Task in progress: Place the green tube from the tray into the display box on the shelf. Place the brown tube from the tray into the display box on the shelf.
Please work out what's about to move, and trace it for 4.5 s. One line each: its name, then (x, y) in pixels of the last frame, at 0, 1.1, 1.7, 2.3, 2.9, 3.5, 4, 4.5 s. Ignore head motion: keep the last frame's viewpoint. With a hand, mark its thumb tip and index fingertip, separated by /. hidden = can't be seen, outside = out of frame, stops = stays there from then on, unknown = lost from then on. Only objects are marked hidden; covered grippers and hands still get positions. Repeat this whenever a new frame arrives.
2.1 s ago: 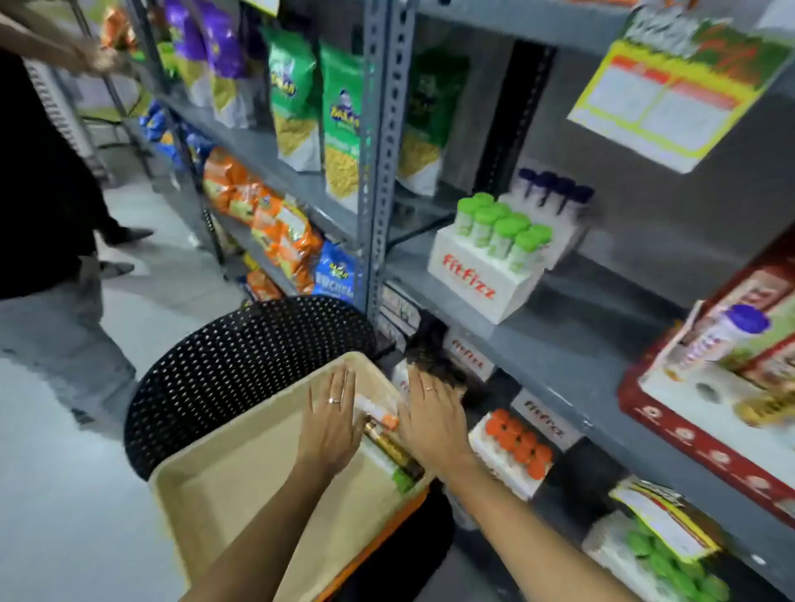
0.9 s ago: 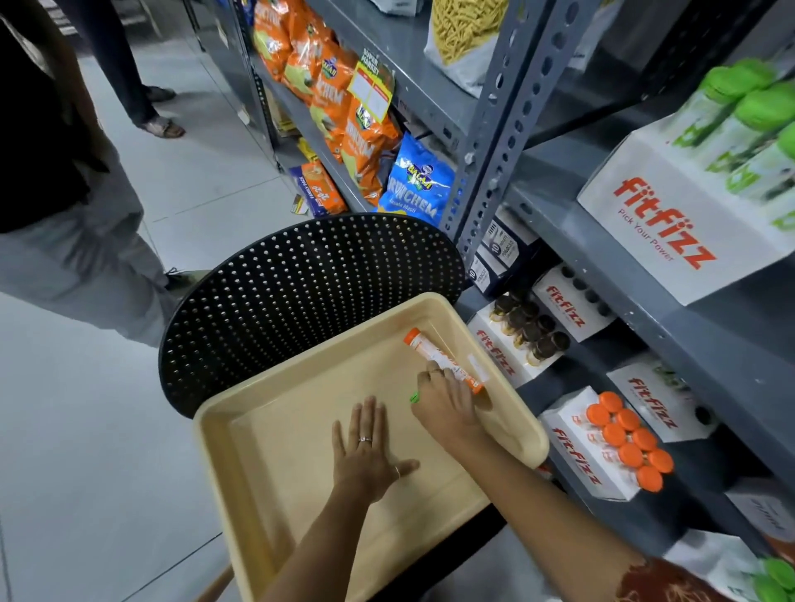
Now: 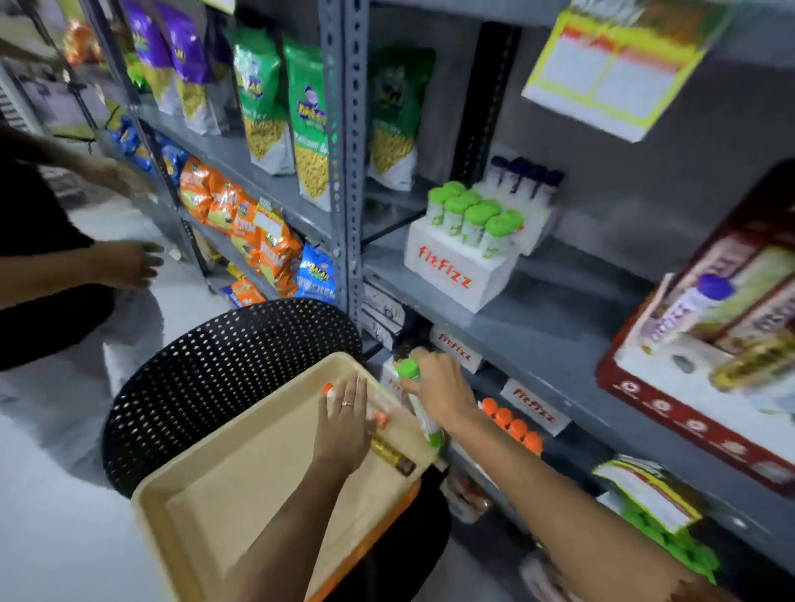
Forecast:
green-capped tube: (420, 405) (748, 348) (744, 337) (729, 330) (712, 346) (721, 336) stops
brown and gold tube: (393, 456) (393, 456) (393, 456) (393, 456) (393, 456) (393, 456) (393, 456) (342, 412)
left hand: (374, 414)/(359, 374) (585, 378)/(564, 338) (588, 378)/(569, 339) (589, 378)/(569, 339) (591, 380)/(571, 339) (413, 413)/(395, 381) (334, 473)/(309, 440) (346, 484)/(309, 450)
right hand: (401, 377)/(414, 365) (785, 305)/(775, 313) (762, 301)/(758, 289) (739, 312)/(738, 283) (719, 320)/(731, 259) (474, 353)/(462, 339) (374, 427)/(372, 414) (359, 433)/(363, 426)

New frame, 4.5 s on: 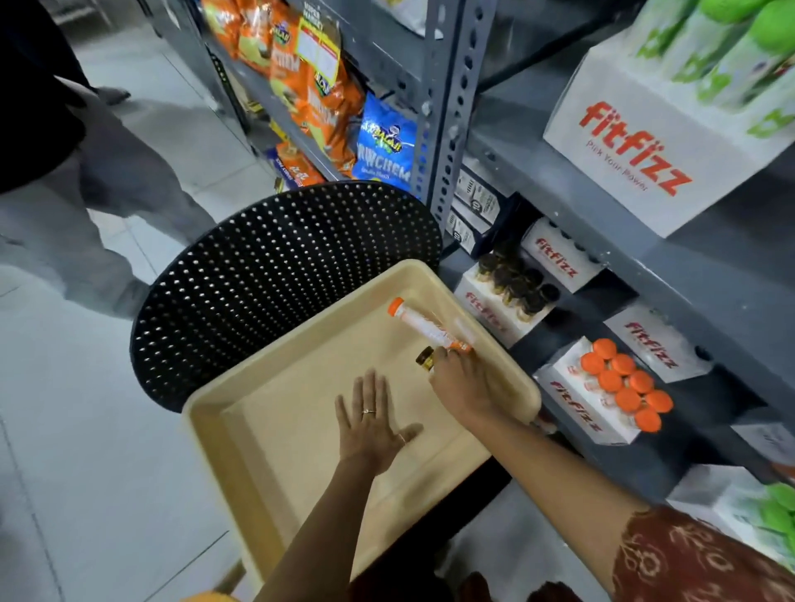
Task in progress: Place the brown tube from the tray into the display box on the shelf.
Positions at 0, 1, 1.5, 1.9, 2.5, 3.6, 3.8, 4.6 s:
brown and gold tube: (430, 361) outside hidden hidden hidden hidden hidden hidden
left hand: (418, 419)/(375, 373) (745, 448)/(731, 373) outside outside outside outside outside outside
right hand: (437, 366)/(442, 356) outside unknown

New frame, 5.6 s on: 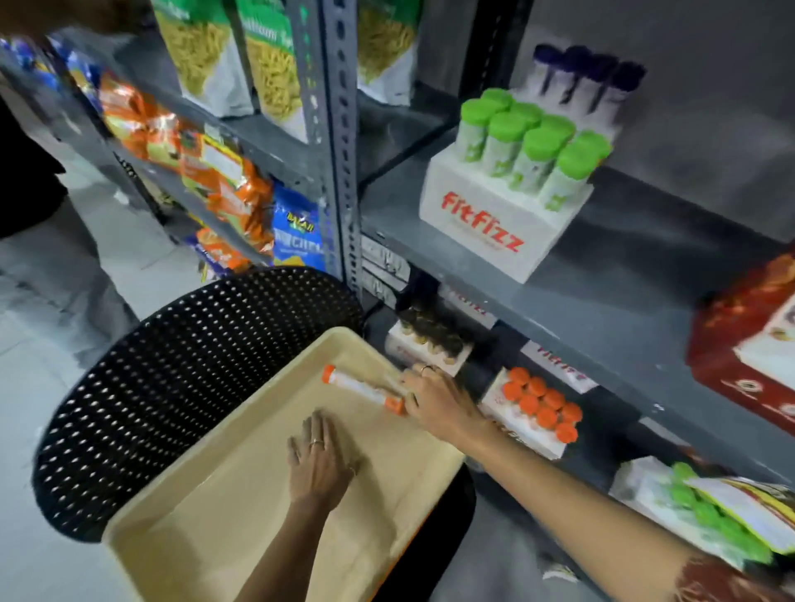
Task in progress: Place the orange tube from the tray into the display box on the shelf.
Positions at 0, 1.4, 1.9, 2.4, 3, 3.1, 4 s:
orange-capped tube: (363, 389) (441, 336) outside outside outside outside outside
left hand: (359, 453)/(319, 412) (408, 398)/(379, 353) (629, 354)/(624, 296) (706, 395)/(662, 324) (705, 394)/(661, 326) (703, 394)/(660, 326) (708, 396)/(667, 327)
right hand: (404, 390)/(402, 376) (433, 330)/(442, 306) outside outside outside outside outside

